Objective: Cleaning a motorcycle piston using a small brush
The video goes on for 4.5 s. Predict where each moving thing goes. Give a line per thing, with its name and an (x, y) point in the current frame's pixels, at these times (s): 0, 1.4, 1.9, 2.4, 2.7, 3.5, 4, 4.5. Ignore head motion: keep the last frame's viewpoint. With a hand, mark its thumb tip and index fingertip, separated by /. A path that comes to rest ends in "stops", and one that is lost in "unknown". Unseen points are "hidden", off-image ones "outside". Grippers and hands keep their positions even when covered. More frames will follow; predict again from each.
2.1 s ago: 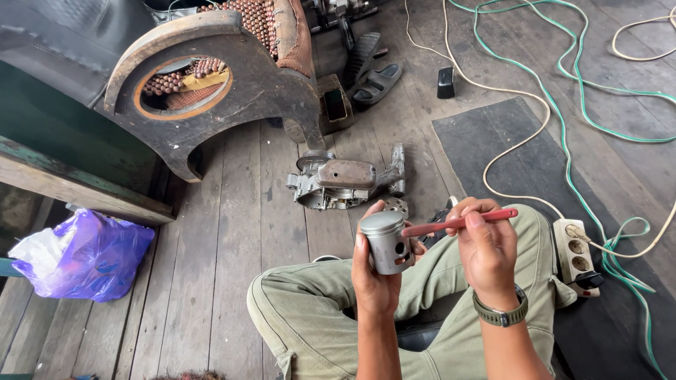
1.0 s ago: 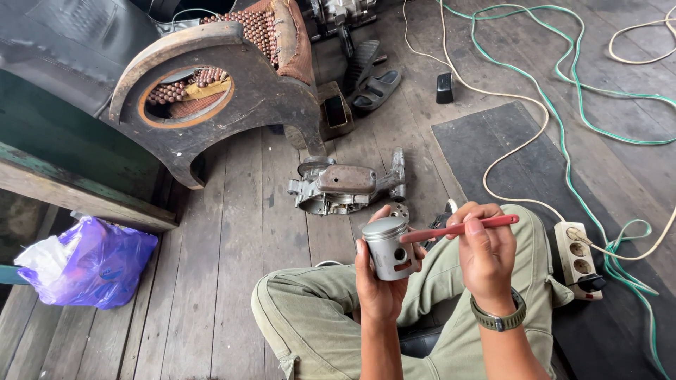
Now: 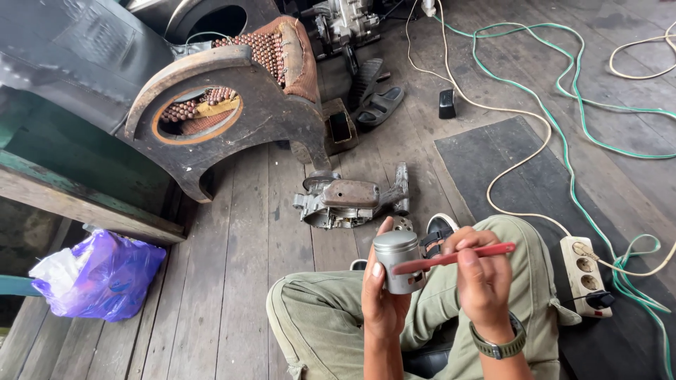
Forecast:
silver metal piston: (400, 262) (410, 263) (407, 261) (414, 264) (415, 265) (405, 264) (405, 265) (410, 267)
red toothbrush: (454, 258) (464, 263) (476, 255) (464, 266) (463, 266) (470, 259) (472, 259) (463, 267)
left hand: (379, 266)/(389, 222) (387, 261)/(399, 218) (387, 263)/(396, 219) (391, 264)/(404, 220) (391, 265)/(404, 220) (383, 266)/(394, 221) (385, 266)/(393, 221) (389, 268)/(398, 221)
right hand: (464, 254)/(461, 245) (474, 261)/(472, 249) (486, 253)/(485, 246) (474, 263)/(472, 254) (473, 264)/(470, 253) (482, 258)/(479, 248) (484, 258)/(480, 246) (472, 264)/(468, 253)

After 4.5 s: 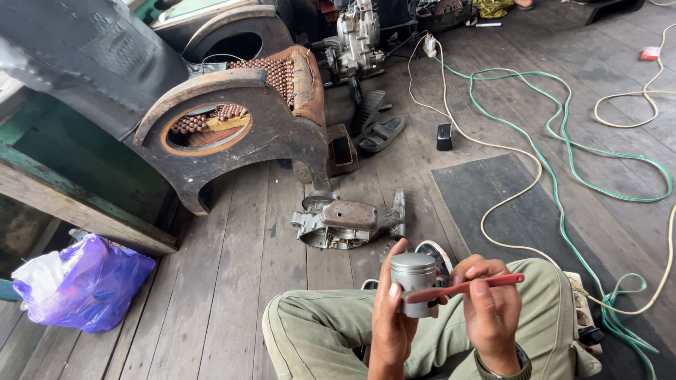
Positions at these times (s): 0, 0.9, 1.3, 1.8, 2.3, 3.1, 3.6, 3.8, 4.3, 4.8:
left hand: (395, 284)/(403, 240) (396, 283)/(400, 240) (396, 285)/(403, 239) (395, 287)/(398, 241) (395, 286)/(396, 241) (402, 292)/(404, 242) (393, 290)/(393, 243) (402, 290)/(401, 242) (391, 289)/(390, 241) (394, 290)/(391, 242)
right hand: (474, 285)/(469, 274) (485, 280)/(479, 269) (477, 283)/(472, 271) (482, 281)/(477, 271) (485, 280)/(480, 269) (474, 287)/(466, 274) (486, 281)/(483, 270) (472, 286)/(467, 273) stops

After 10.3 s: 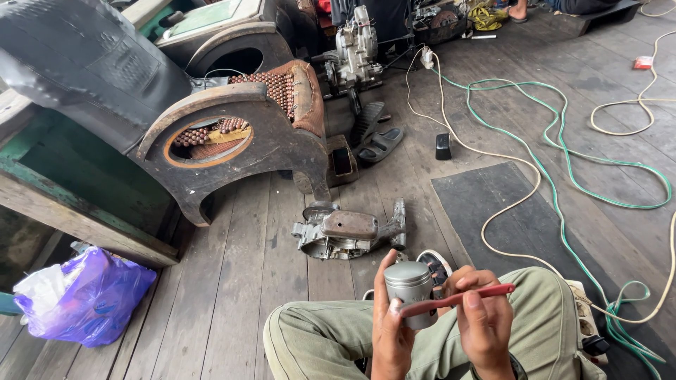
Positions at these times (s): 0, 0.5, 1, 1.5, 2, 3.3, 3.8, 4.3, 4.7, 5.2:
red toothbrush: (457, 300) (463, 296) (457, 301) (461, 299) (467, 294) (468, 294) (460, 298) (472, 289) stops
left hand: (398, 304)/(394, 253) (387, 304)/(381, 255) (395, 306)/(388, 255) (390, 307)/(386, 256) (388, 302)/(384, 256) (383, 303)/(383, 256) (387, 302)/(385, 255) (396, 311)/(383, 254) (402, 310)/(383, 255) (411, 312)/(391, 255)
right hand: (469, 297)/(460, 285) (473, 295)/(468, 283) (467, 298)/(460, 286) (471, 295)/(464, 283) (477, 291)/(470, 279) (478, 292)/(473, 281) (469, 296)/(462, 285) (483, 290)/(478, 283) (486, 291)/(479, 284) (482, 293)/(473, 286)

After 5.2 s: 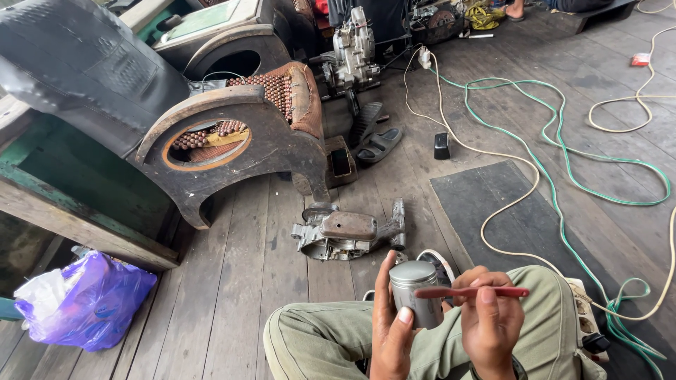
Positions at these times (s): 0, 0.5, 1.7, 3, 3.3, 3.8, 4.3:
left hand: (411, 312)/(391, 255) (400, 311)/(382, 255) (407, 315)/(392, 256) (400, 309)/(390, 254) (398, 306)/(388, 253) (389, 306)/(383, 254) (404, 302)/(393, 253)

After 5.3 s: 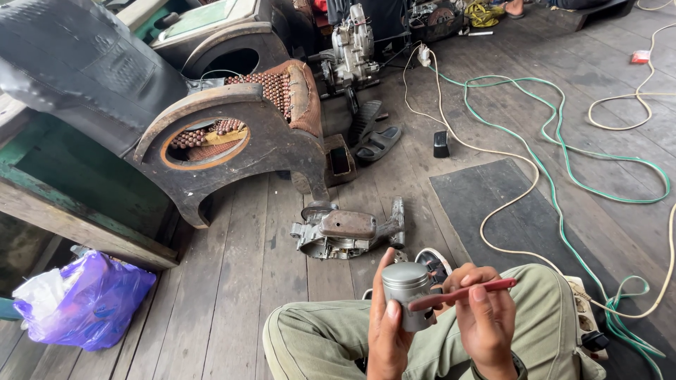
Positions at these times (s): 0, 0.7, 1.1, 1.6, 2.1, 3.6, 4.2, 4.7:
silver metal piston: (409, 297) (398, 295) (392, 294) (398, 293) (394, 293) (400, 299) (402, 295) (395, 296)
red toothbrush: (463, 293) (457, 297) (464, 292) (452, 304) (467, 290) (461, 297) (454, 302) (461, 297)
left hand: (396, 301)/(389, 252) (381, 301)/(377, 251) (374, 299)/(371, 251) (383, 300)/(378, 253) (377, 298)/(372, 252) (377, 304)/(386, 255) (386, 300)/(383, 252) (381, 300)/(377, 253)
right hand: (475, 291)/(464, 284) (468, 292)/(458, 285) (475, 289)/(467, 280) (463, 301)/(454, 289) (477, 288)/(472, 280) (472, 294)/(462, 286) (465, 299)/(454, 293) (470, 294)/(461, 286)

